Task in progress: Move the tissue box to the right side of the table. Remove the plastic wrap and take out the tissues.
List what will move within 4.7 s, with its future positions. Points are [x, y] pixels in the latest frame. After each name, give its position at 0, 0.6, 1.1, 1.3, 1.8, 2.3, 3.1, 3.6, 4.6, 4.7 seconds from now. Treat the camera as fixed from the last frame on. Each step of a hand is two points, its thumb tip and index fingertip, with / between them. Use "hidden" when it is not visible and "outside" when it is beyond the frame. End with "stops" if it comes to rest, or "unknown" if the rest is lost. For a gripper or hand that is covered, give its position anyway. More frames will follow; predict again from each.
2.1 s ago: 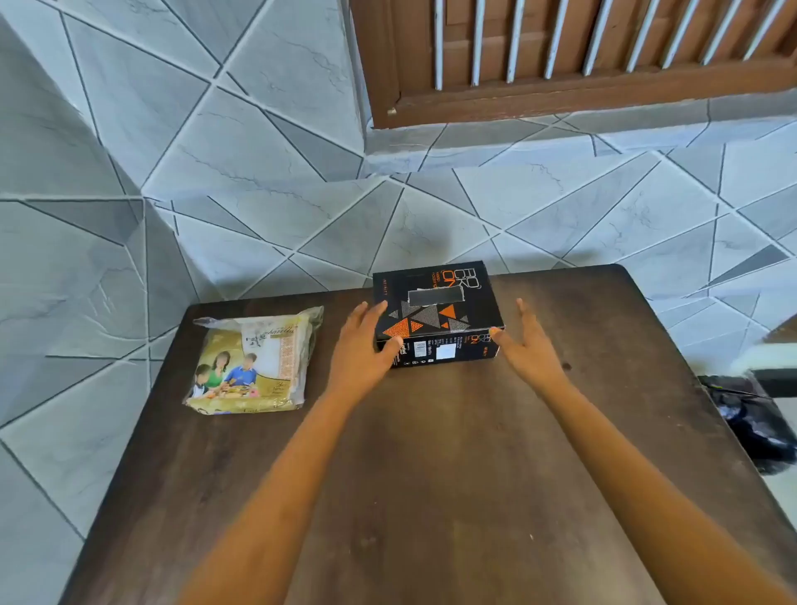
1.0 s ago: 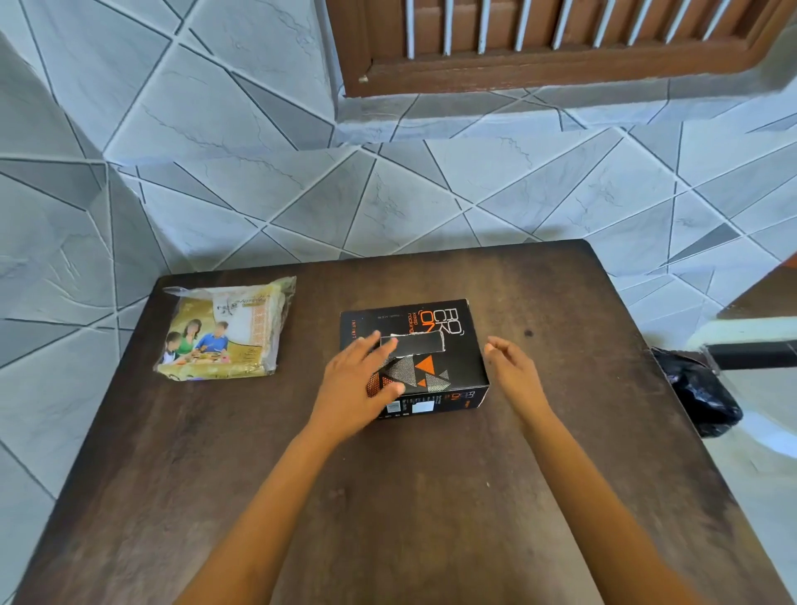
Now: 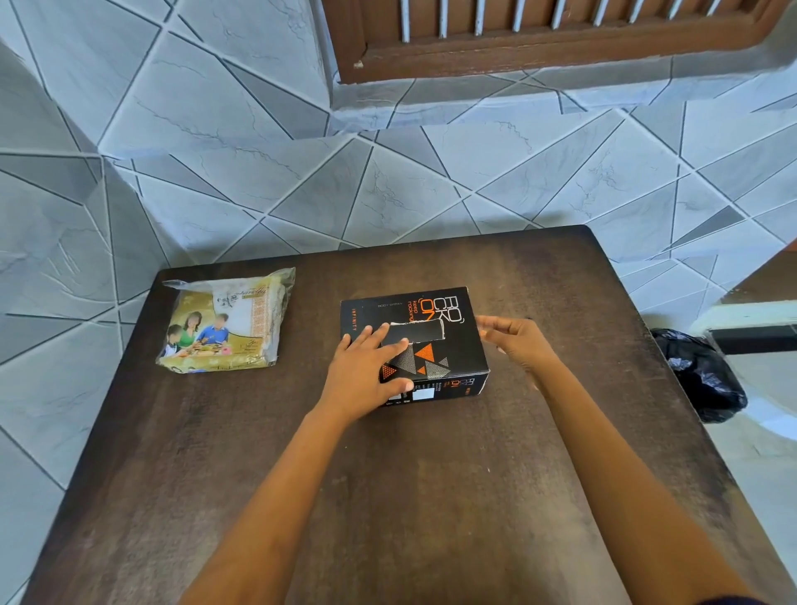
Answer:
black cardboard tissue box: [413, 343] [416, 344] [416, 344] [415, 346] [411, 333] stops
printed plastic tissue wrapper: [225, 323] [225, 323] [225, 323] [225, 323] [225, 323] [225, 323] [213, 322] [229, 388] [369, 515] [362, 518]
stack of white tissues with orange border: [232, 322] [232, 322] [232, 322] [232, 322] [232, 322] [232, 322] [218, 322] [235, 387] [372, 514] [365, 518]
left hand: [413, 376]/[406, 331] [413, 375]/[406, 332] [412, 375]/[404, 331] [410, 374]/[403, 333] [410, 362]/[400, 322] [301, 366]/[291, 344] [187, 352]/[178, 329] [188, 433]/[186, 397] [316, 511]/[303, 465] [313, 520]/[304, 489]
right hand: [480, 333]/[473, 321] [479, 328]/[474, 300] [498, 327]/[486, 300] [530, 353]/[520, 330] [519, 332]/[517, 322] [416, 311]/[410, 284] [230, 344]/[257, 316] [266, 417]/[277, 387] [415, 519]/[417, 454] [405, 536]/[408, 474]

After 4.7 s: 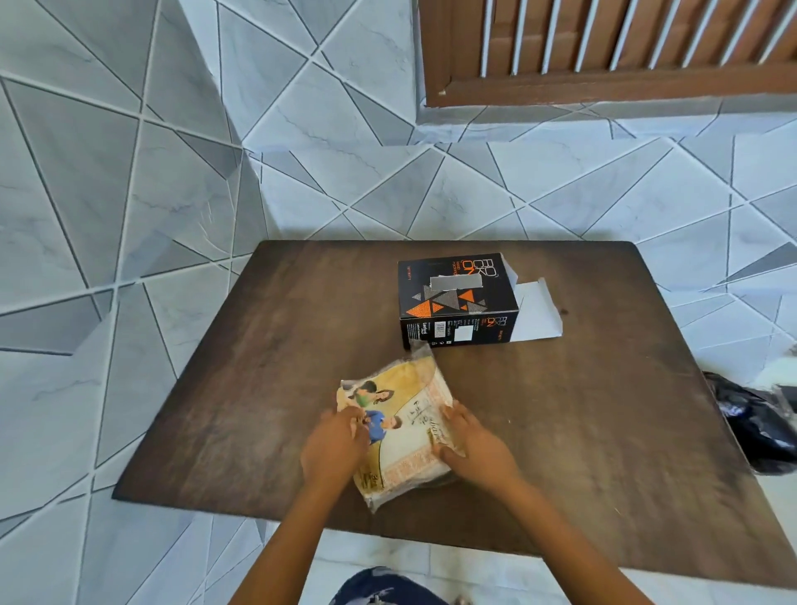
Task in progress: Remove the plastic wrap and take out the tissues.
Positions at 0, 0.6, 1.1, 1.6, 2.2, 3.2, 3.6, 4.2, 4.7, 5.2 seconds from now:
printed plastic tissue wrapper: [398, 425] [420, 415] [417, 415] [417, 414] [437, 418] [440, 421] [438, 418] [436, 415] [435, 423] [362, 406]
stack of white tissues with orange border: [401, 428] [420, 419] [416, 417] [416, 417] [427, 420] [428, 419] [428, 418] [425, 415] [430, 424] [430, 408]
left hand: [360, 418]/[355, 398] [409, 434]/[408, 385] [412, 433]/[417, 390] [410, 436]/[416, 391] [410, 436]/[415, 391] [412, 437]/[415, 389] [380, 405]/[381, 376] [384, 425]/[383, 386] [368, 408]/[372, 414] [296, 398]/[305, 403]
right hand: [433, 442]/[441, 401] [445, 427]/[449, 396] [462, 468]/[460, 448] [444, 452]/[436, 434] [541, 403]/[533, 403] [517, 399]/[514, 404] [489, 410]/[486, 415] [429, 400]/[454, 401] [449, 414]/[453, 418] [449, 404]/[455, 404]

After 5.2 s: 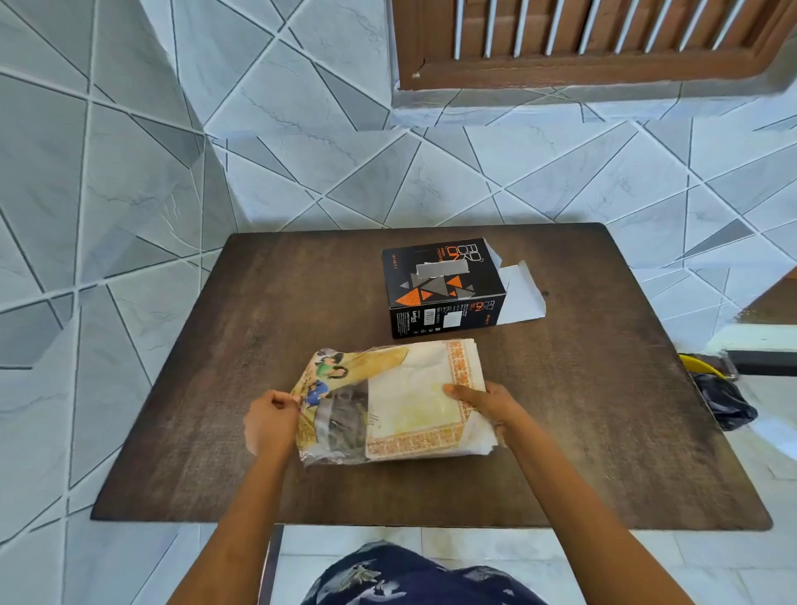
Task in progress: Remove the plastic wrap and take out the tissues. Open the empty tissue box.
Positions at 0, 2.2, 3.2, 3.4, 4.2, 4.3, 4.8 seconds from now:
black cardboard tissue box: [443, 287] [443, 287] [443, 287] [443, 287] [467, 300] [462, 303] [456, 320]
printed plastic tissue wrapper: [355, 403] [272, 328] stops
stack of white tissues with orange border: [426, 399] [289, 351] [302, 388] [287, 386] stops
left hand: [287, 401]/[297, 405] [204, 347]/[265, 347] [298, 334]/[289, 326] [374, 314]/[364, 297] [416, 287]/[409, 273] [435, 295]/[418, 279] [428, 322]/[420, 295]
right hand: [445, 395]/[449, 394] [290, 349]/[293, 348] [393, 327]/[391, 328] [461, 303]/[466, 294] [501, 340]/[497, 343] [530, 320]/[525, 314] [503, 330]/[509, 337]

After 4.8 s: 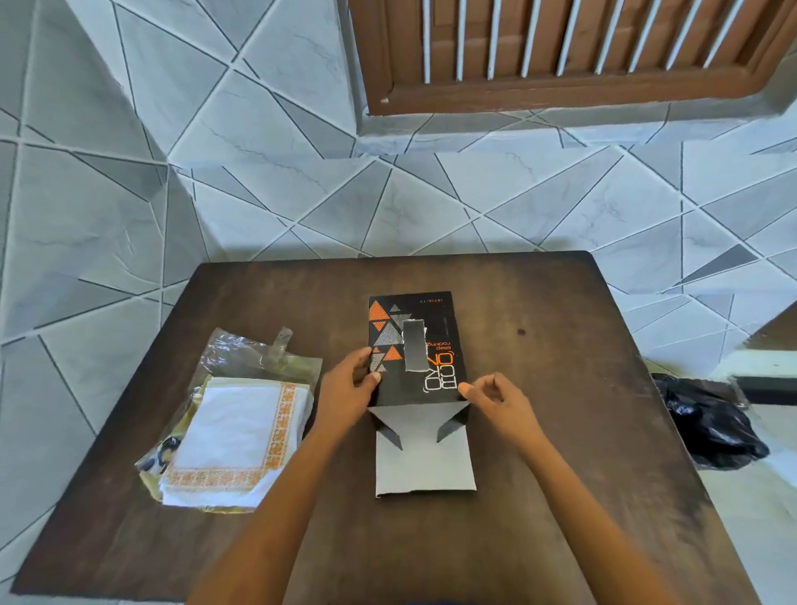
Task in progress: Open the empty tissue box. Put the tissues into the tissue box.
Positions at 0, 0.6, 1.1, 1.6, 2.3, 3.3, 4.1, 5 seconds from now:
black cardboard tissue box: [416, 368] [394, 358] [395, 358] [400, 340] [403, 331] [392, 339] [386, 361] [386, 361]
left hand: [380, 374]/[373, 343] [374, 348]/[346, 296] [363, 327]/[375, 289] [375, 311]/[376, 263] [348, 304]/[358, 279] [366, 352]/[343, 295] [307, 369]/[293, 326] [213, 422]/[204, 430]
right hand: [461, 385]/[470, 390] [445, 330]/[445, 319] [456, 321]/[456, 327] [469, 311]/[458, 287] [444, 305]/[467, 286] [421, 361]/[453, 313] [373, 358]/[416, 309] [267, 443]/[294, 426]

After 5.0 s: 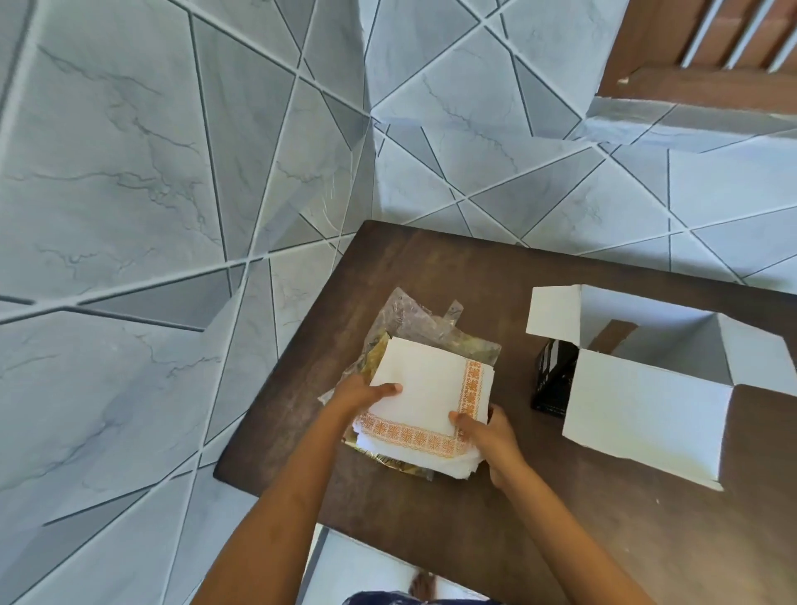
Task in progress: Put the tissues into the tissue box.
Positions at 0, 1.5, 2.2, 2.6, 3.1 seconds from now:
stack of white tissues with orange border: [423, 403] [449, 355] [700, 255] [697, 259] [735, 256]
left hand: [401, 381]/[379, 384] [409, 308]/[418, 312] [613, 252]/[584, 202] [626, 213]/[615, 205] [701, 242]/[669, 198]
right hand: [450, 417]/[467, 407] [474, 375]/[478, 321] [746, 227]/[763, 254] outside/[742, 223] [759, 262]/[765, 242]

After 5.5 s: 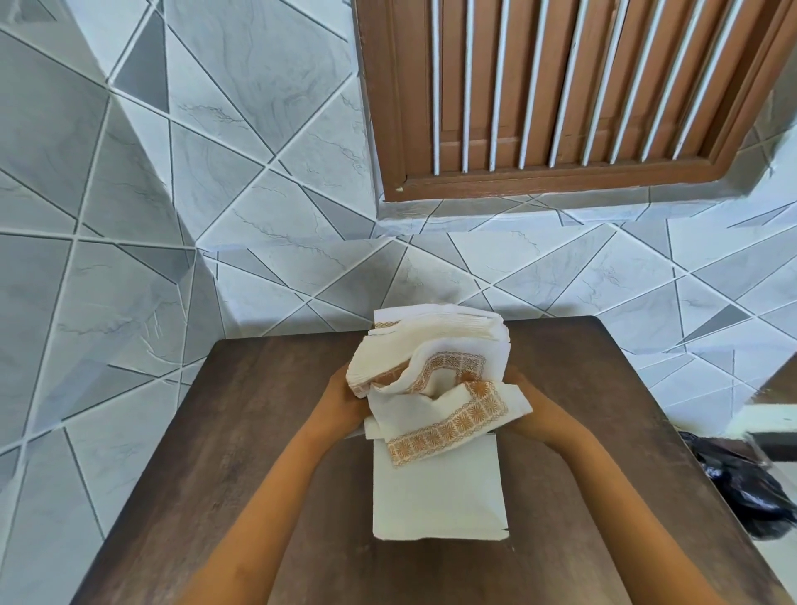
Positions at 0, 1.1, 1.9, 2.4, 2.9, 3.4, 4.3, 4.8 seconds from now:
stack of white tissues with orange border: [436, 378] [438, 388] [440, 397] [448, 396] [431, 388] [440, 385] [436, 407] [434, 414]
left hand: [393, 383]/[392, 356] [392, 389]/[392, 356] [405, 432]/[392, 333] [412, 409]/[415, 329] [395, 406]/[398, 335] [420, 407]/[410, 393] [407, 414]/[417, 381] [405, 427]/[412, 400]
right hand: [469, 417]/[463, 376] [471, 393]/[460, 366] [471, 392]/[465, 377] [466, 399]/[456, 373] [460, 390]/[463, 344] [460, 384]/[468, 359] [471, 410]/[453, 377] [447, 422]/[455, 400]

